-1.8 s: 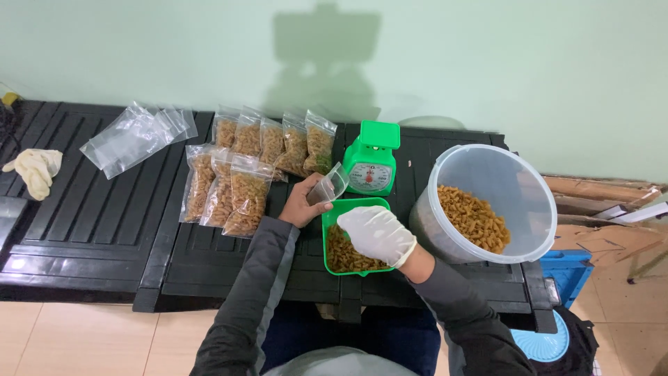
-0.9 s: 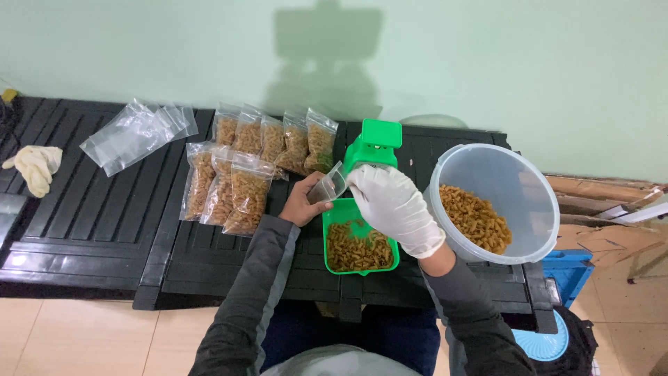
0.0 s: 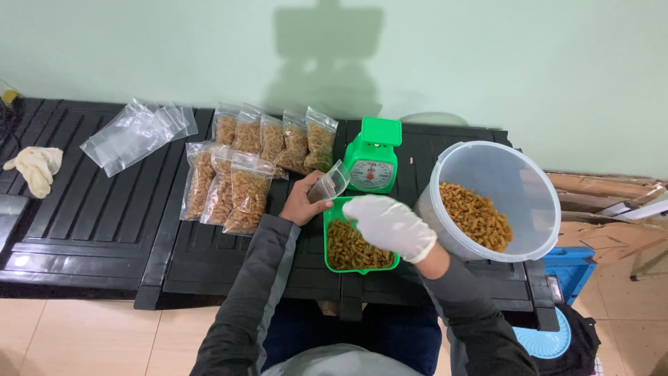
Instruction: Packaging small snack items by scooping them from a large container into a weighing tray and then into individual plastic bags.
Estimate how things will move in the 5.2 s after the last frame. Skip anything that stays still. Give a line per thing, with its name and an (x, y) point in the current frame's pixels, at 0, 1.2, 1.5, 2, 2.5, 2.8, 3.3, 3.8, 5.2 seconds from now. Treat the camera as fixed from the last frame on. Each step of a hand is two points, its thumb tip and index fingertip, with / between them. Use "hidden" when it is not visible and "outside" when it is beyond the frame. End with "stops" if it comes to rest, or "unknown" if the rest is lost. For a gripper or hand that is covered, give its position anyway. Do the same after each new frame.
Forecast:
right hand: (356, 218)/(347, 213) (347, 237)/(349, 235) (366, 216)/(363, 208) (343, 181)/(340, 180) (350, 255)/(356, 231) (345, 246)/(344, 234) (346, 224)/(352, 223) (345, 185)/(353, 190) (354, 231)/(358, 230)

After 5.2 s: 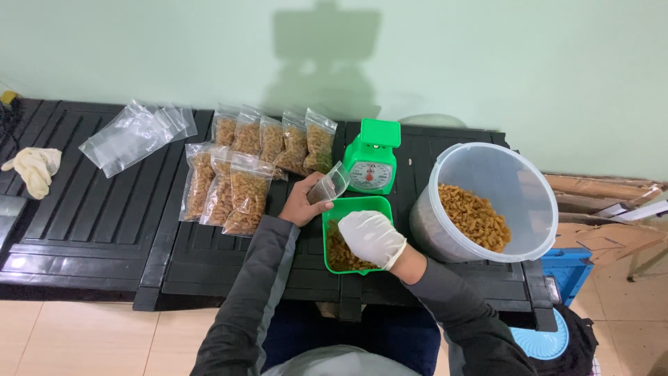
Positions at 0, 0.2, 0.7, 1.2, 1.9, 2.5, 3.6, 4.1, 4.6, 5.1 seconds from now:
open clear plastic zip bag: (328, 186) (328, 187) (327, 187) (327, 187) (328, 185) (325, 187) (327, 187) (326, 186) (320, 183) (317, 201)
left hand: (337, 201)/(333, 186) (338, 202)/(333, 187) (337, 202)/(333, 187) (336, 205)/(333, 187) (335, 202)/(333, 187) (335, 203)/(333, 189) (335, 201)/(333, 188) (337, 201)/(334, 186) (324, 203)/(328, 189) (321, 222)/(325, 203)
right hand: (355, 232)/(358, 230) (356, 226)/(360, 224) (348, 188)/(362, 190) (365, 209)/(363, 208) (373, 214)/(367, 219) (338, 180)/(347, 177) (357, 229)/(358, 228) (338, 181)/(353, 185) (364, 213)/(363, 196) (362, 251)/(360, 229)

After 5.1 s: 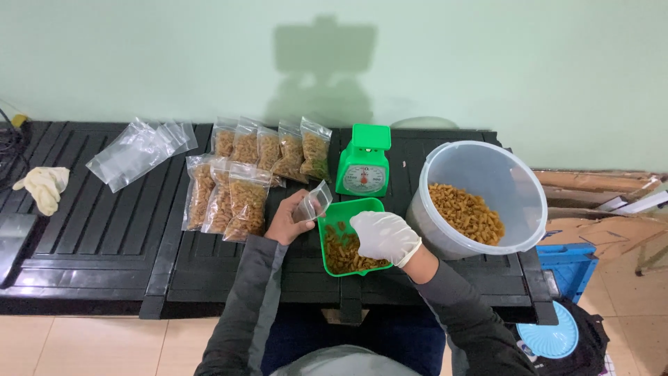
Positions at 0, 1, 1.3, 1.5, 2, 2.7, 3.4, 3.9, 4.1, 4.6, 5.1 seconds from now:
right hand: (359, 251)/(357, 230) (339, 207)/(340, 205) (336, 202)/(326, 196) (360, 237)/(361, 225) (352, 243)/(355, 231) (319, 188)/(314, 184) (353, 249)/(355, 232) (346, 227)/(344, 220) (337, 202)/(333, 198) (360, 241)/(364, 222) (362, 248)/(362, 238)

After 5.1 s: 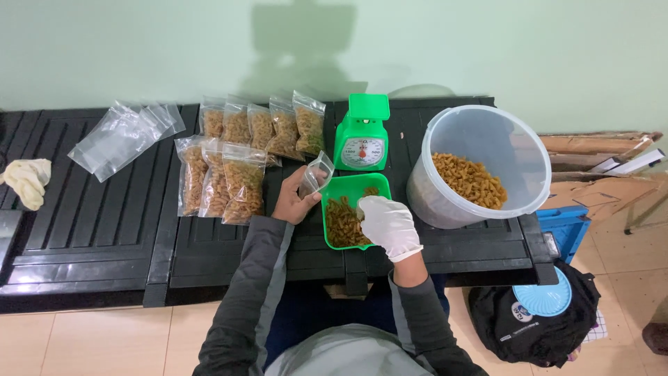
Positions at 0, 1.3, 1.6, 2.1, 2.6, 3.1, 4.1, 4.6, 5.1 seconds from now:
right hand: (365, 221)/(364, 211) (344, 230)/(342, 205) (348, 218)/(347, 205) (330, 174)/(322, 158) (368, 228)/(370, 214) (354, 215)/(354, 204) (363, 225)/(369, 204) (353, 214)/(351, 209) (355, 209)/(355, 196)

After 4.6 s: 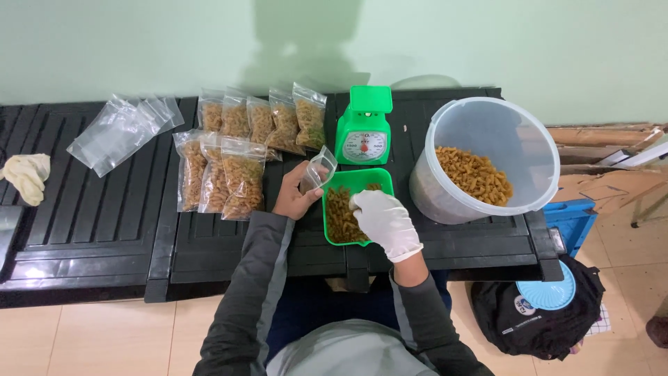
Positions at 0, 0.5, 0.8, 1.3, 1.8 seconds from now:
right hand: (354, 209)/(352, 204) (356, 204)/(355, 190) (342, 164)/(335, 161) (359, 194)/(353, 182) (354, 210)/(351, 204)

